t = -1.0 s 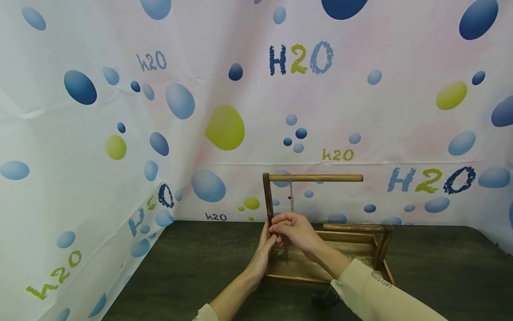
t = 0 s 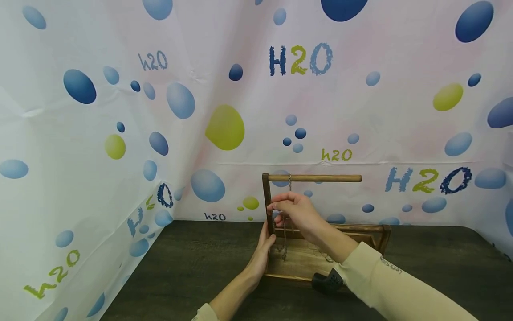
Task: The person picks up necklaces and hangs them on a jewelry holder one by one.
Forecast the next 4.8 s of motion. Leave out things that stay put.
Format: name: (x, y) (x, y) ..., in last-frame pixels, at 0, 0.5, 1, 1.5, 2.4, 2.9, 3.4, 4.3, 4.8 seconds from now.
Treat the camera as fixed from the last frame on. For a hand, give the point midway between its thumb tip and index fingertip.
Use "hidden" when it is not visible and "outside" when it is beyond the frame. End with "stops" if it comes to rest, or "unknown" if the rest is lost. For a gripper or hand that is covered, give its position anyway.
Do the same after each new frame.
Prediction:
silver link necklace with round charm: (280, 237) (280, 231) (280, 226) (281, 216) (286, 206) (295, 201) (302, 196) (316, 191) (329, 190)
right hand: (272, 203) (271, 193) (271, 183) (271, 174) (277, 160) (285, 156) (294, 154) (312, 148) (327, 146)

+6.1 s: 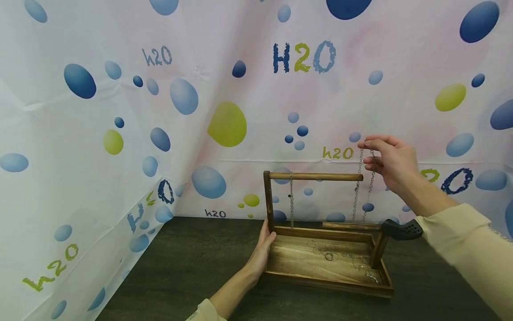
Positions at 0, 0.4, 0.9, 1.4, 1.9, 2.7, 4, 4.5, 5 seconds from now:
silver link necklace with round charm: (364, 185) (370, 185) (375, 186) (364, 187) (353, 189) (336, 195) (320, 203) (315, 208) (310, 207)
right hand: (365, 139) (373, 140) (376, 140) (367, 145) (355, 148) (333, 156) (315, 165) (311, 169) (311, 189)

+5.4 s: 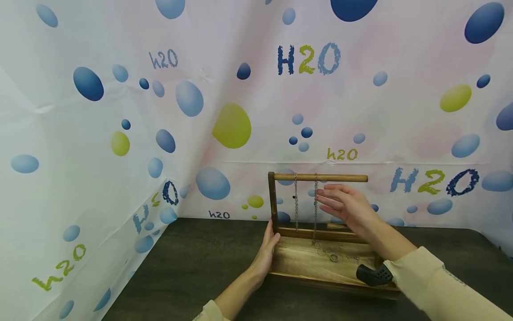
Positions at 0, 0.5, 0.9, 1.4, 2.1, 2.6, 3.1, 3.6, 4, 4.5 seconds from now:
thin necklace with ring pendant: (333, 256) (333, 256) (333, 256) (333, 256) (333, 256) (333, 256) (333, 256) (332, 256) (328, 254) (322, 251)
right hand: (323, 189) (327, 204) (318, 228) (317, 247) (330, 247) (333, 256) (332, 260) (333, 260) (329, 257) (320, 250)

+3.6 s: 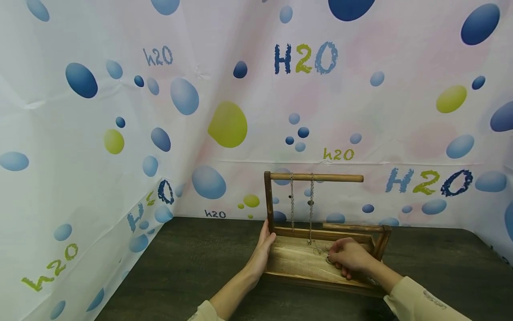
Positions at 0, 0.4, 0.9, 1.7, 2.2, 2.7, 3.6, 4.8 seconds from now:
thin necklace with ring pendant: (327, 256) (323, 254) (318, 251) (304, 249) (299, 245) (294, 246) (296, 226) (297, 209)
right hand: (328, 260) (325, 257) (315, 249) (300, 244) (294, 240) (288, 241) (286, 212) (291, 183)

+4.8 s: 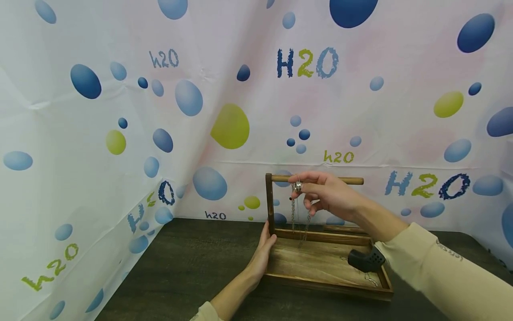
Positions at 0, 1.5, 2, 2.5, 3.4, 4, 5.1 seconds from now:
thin necklace with ring pendant: (301, 209) (304, 185) (309, 182) (314, 184) (328, 183) (338, 181) (363, 181)
right hand: (293, 184) (303, 152) (308, 149) (312, 152) (328, 150) (341, 148) (366, 148)

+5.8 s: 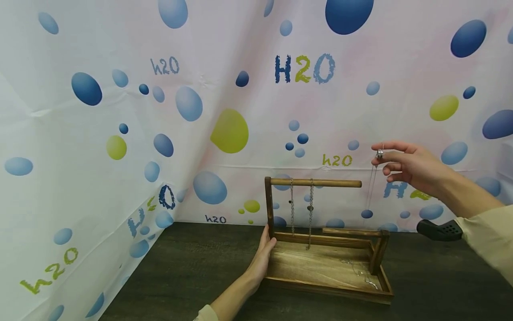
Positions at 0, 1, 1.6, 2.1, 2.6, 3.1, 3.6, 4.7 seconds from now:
thin necklace with ring pendant: (374, 183) (355, 189) (337, 193) (333, 194) (332, 202) (332, 206) (331, 209) (330, 217)
right hand: (376, 152) (356, 157) (338, 163) (334, 164) (333, 180) (332, 199) (333, 210) (340, 211)

